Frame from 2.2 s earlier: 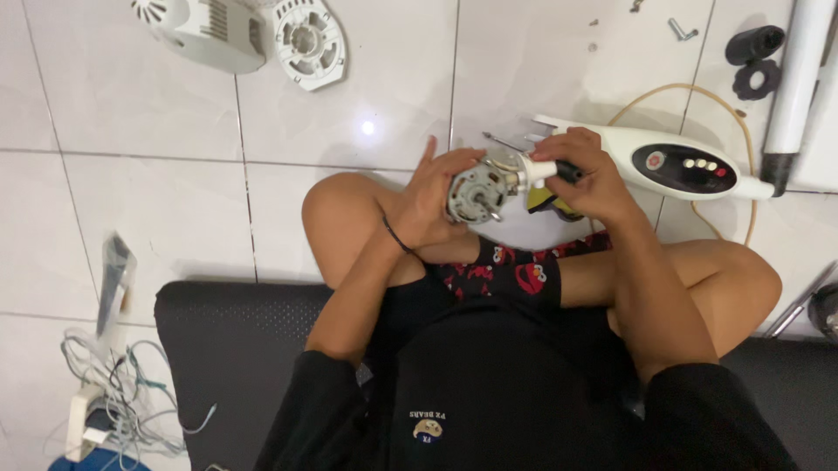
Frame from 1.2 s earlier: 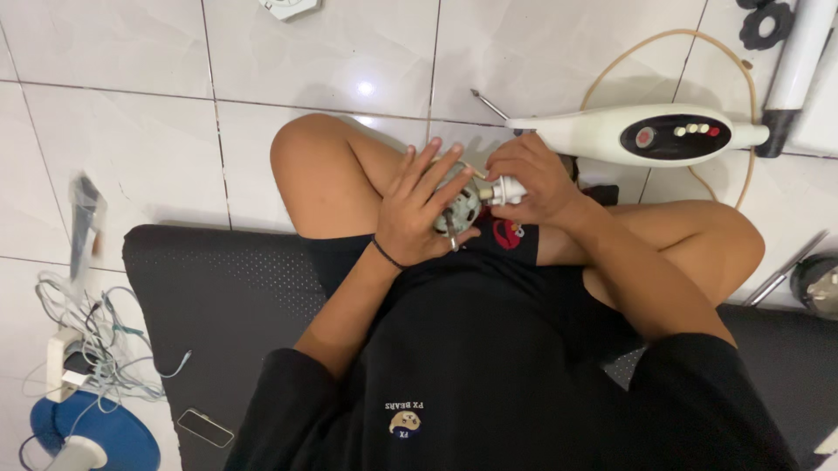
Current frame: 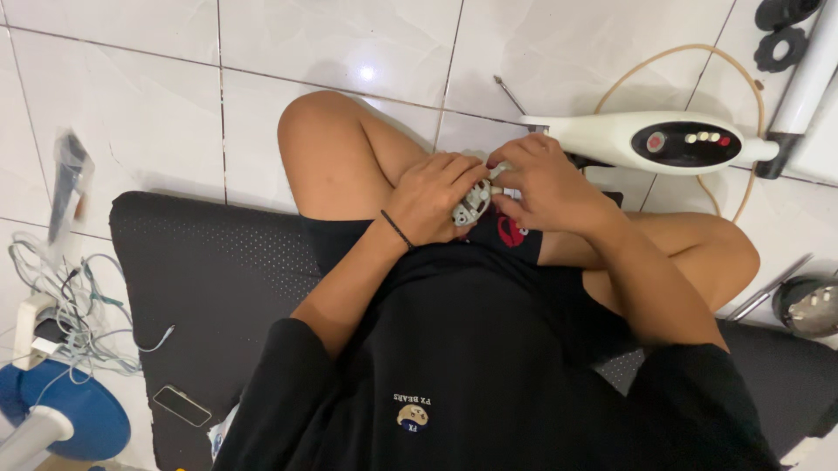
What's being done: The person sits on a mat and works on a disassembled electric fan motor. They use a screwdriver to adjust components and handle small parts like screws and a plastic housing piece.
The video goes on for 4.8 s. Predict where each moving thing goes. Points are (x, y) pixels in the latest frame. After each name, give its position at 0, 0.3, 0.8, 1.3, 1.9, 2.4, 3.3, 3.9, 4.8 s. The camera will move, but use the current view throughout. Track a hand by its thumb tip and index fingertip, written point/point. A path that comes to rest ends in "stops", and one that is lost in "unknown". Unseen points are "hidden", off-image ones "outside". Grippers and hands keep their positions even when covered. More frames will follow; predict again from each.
grey metal fan motor with white bracket: (469, 200) (469, 198) (475, 198) (477, 200) (475, 200) (475, 200) (477, 189) (475, 190) (444, 65)
white fan neck housing with control buttons: (651, 141) (651, 141) (651, 141) (651, 141) (651, 141) (651, 141) (651, 141) (651, 141) (667, 110)
left hand: (468, 220)/(486, 171) (474, 216)/(486, 165) (472, 218)/(492, 167) (469, 227)/(493, 171) (472, 223)/(491, 169) (473, 220)/(493, 171) (477, 216)/(486, 157) (477, 218)/(487, 158) (456, 29)/(441, 38)
right hand: (499, 203)/(497, 190) (496, 199)/(496, 187) (502, 201)/(499, 184) (512, 205)/(528, 196) (499, 208)/(505, 186) (505, 205)/(512, 183) (513, 201)/(505, 168) (517, 204)/(506, 171) (585, 114)/(597, 70)

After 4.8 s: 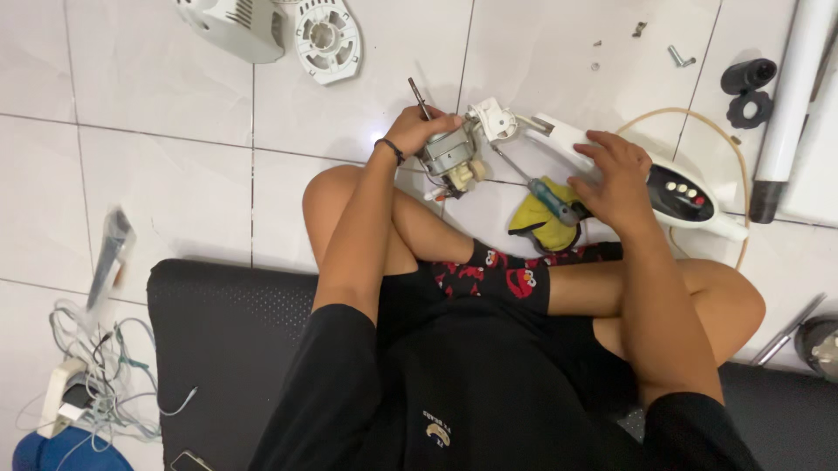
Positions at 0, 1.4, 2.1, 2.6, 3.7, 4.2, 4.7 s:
grey metal fan motor with white bracket: (448, 148) (421, 129) (417, 134) (423, 131) (449, 138) (443, 131) (443, 131)
white fan neck housing with control buttons: (644, 181) (643, 129) (631, 131) (640, 129) (642, 118) stops
screwdriver with teal handle: (540, 188) (540, 188) (540, 188) (540, 188) (544, 190) (567, 212) (596, 178)
left hand: (457, 121)/(444, 127) (463, 148)/(474, 123) (482, 147)/(484, 128) (487, 142)/(490, 124) (462, 153)/(458, 103) (510, 187)/(511, 180) (481, 51)/(488, 41)
right hand: (574, 186)/(579, 150) (592, 162)/(577, 128) (581, 166)/(570, 122) (591, 160)/(580, 115) (544, 200)/(546, 180) (561, 225)/(561, 198) (589, 193)/(594, 173)

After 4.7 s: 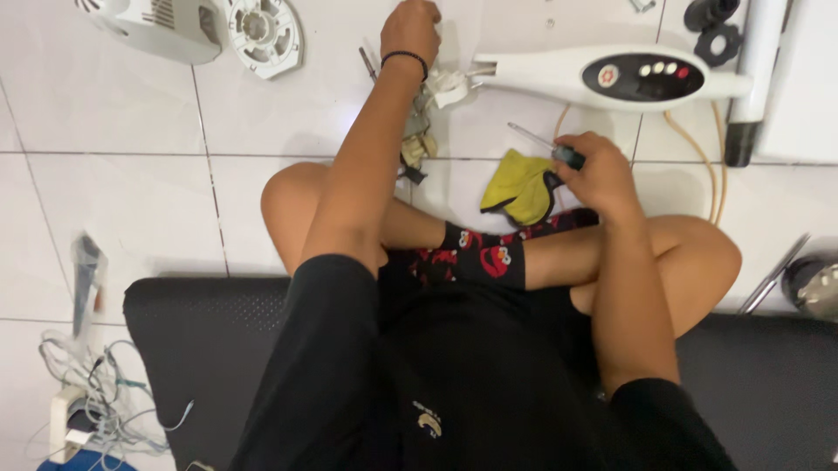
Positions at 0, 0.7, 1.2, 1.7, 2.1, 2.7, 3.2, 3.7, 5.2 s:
long thin metal screw: hidden hidden (428, 151) (427, 151) (427, 150) (422, 164) (435, 164) (438, 156) (512, 240)
left hand: (429, 29)/(434, 17) (445, 39)/(440, 5) (459, 170)/(459, 159) (465, 159)/(463, 160) (461, 158)/(461, 154) (415, 164)/(410, 163) (399, 177)/(401, 162) (390, 183)/(389, 168) (499, 232)/(505, 222)
right hand: (556, 166)/(558, 144) (551, 164)/(552, 141) (557, 158)/(552, 140) (557, 157)/(554, 139) (558, 150)/(558, 131) (511, 157)/(511, 140) (461, 163)/(466, 164) (462, 172)/(456, 160) (514, 243)/(518, 241)

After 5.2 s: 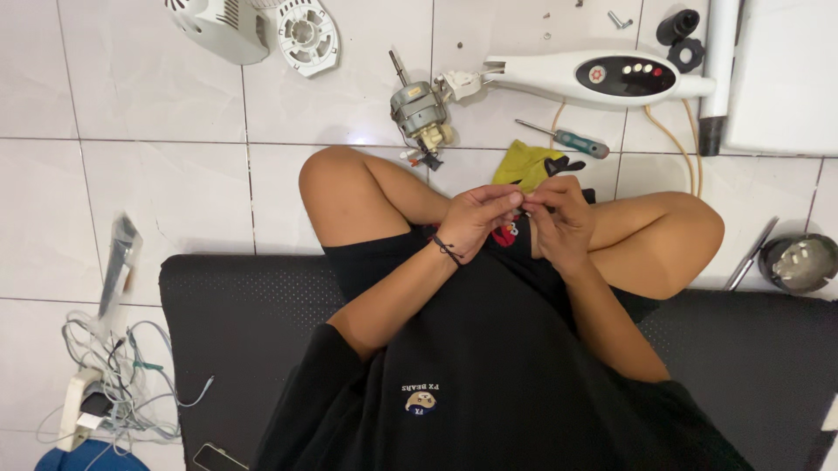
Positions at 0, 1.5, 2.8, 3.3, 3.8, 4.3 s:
grey metal fan motor with white bracket: (418, 110) (418, 110) (418, 110) (418, 110) (400, 122) (393, 115)
white fan neck housing with control buttons: (596, 77) (596, 77) (596, 77) (585, 88) (578, 119) (556, 135)
long thin metal screw: (525, 198) (537, 201) (564, 156) hidden hidden hidden
left hand: (512, 197)/(517, 192) (528, 206)/(534, 199) (499, 169)/(498, 151) (458, 108)/(474, 112) (480, 113)/(478, 107) (465, 135)/(471, 134)
right hand: (527, 201)/(532, 196) (541, 206)/(543, 199) (582, 162)/(577, 158) (582, 52)/(587, 50) (569, 78)/(571, 76) (546, 87)/(550, 89)

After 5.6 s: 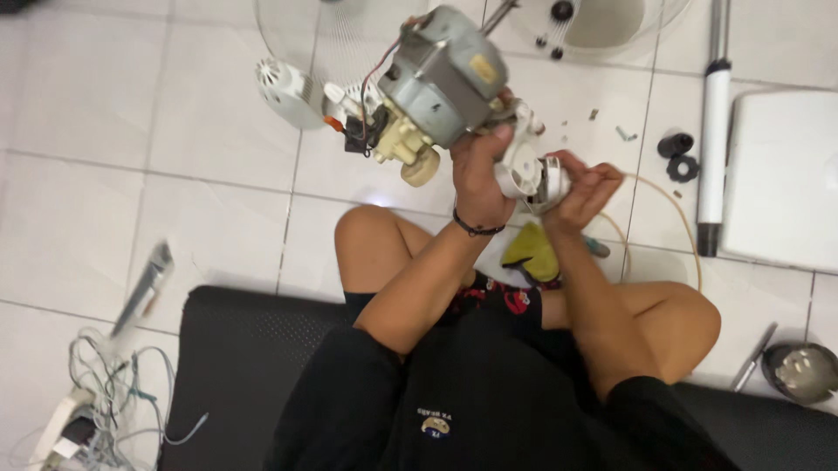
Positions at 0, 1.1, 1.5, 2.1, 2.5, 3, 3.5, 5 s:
grey metal fan motor with white bracket: (443, 79) (461, 110) (465, 112) (483, 123) (452, 125) (441, 126) (443, 130) (416, 137)
white fan neck housing with control buttons: (553, 186) (540, 242) (556, 247) (554, 256) (548, 251) (543, 251) (529, 257) (501, 207)
left hand: (502, 132)/(512, 105) (491, 174)/(426, 136) (491, 182)/(436, 146) (497, 211)/(440, 156) (488, 211)/(421, 166) (468, 194)/(457, 172) (454, 185)/(418, 154) (401, 167)/(419, 144)
right hand: (589, 179)/(586, 174) (556, 222)/(557, 215) (567, 275)/(569, 262) (553, 269)/(567, 267) (570, 272)/(566, 264) (547, 275)/(558, 273) (551, 257)/(534, 237) (569, 159)/(572, 158)

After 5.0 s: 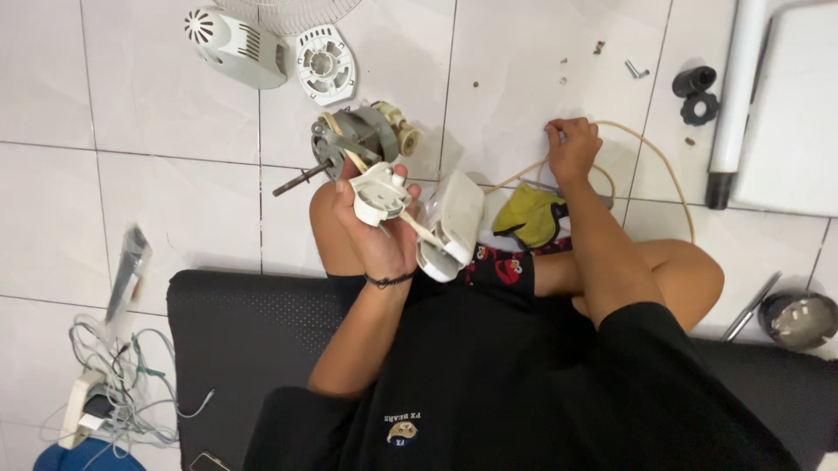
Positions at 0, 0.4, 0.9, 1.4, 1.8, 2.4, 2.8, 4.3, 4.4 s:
grey metal fan motor with white bracket: (356, 140) (367, 139) (358, 140) (362, 141) (365, 143) (370, 152) (375, 156) (370, 165) (373, 165)
white fan neck housing with control buttons: (452, 222) (451, 218) (446, 217) (449, 216) (452, 216) (460, 221) (460, 224) (470, 258) (470, 259)
long thin metal screw: hidden (542, 132) (554, 145) (545, 148) hidden hidden hidden hidden hidden
left hand: (337, 183)/(359, 149) (346, 175)/(369, 147) (340, 174)/(359, 146) (345, 173)/(363, 147) (348, 174)/(368, 148) (353, 184)/(370, 152) (357, 184)/(378, 152) (371, 204)/(387, 170) (372, 203)/(388, 167)
right hand: (549, 128)/(552, 126) (548, 127)/(550, 123) (558, 133)/(558, 126) (543, 153)/(551, 145) (548, 151)/(553, 149) (513, 257)/(522, 256) (488, 255)/(471, 264) (501, 269)/(491, 259) (506, 277)/(503, 270)

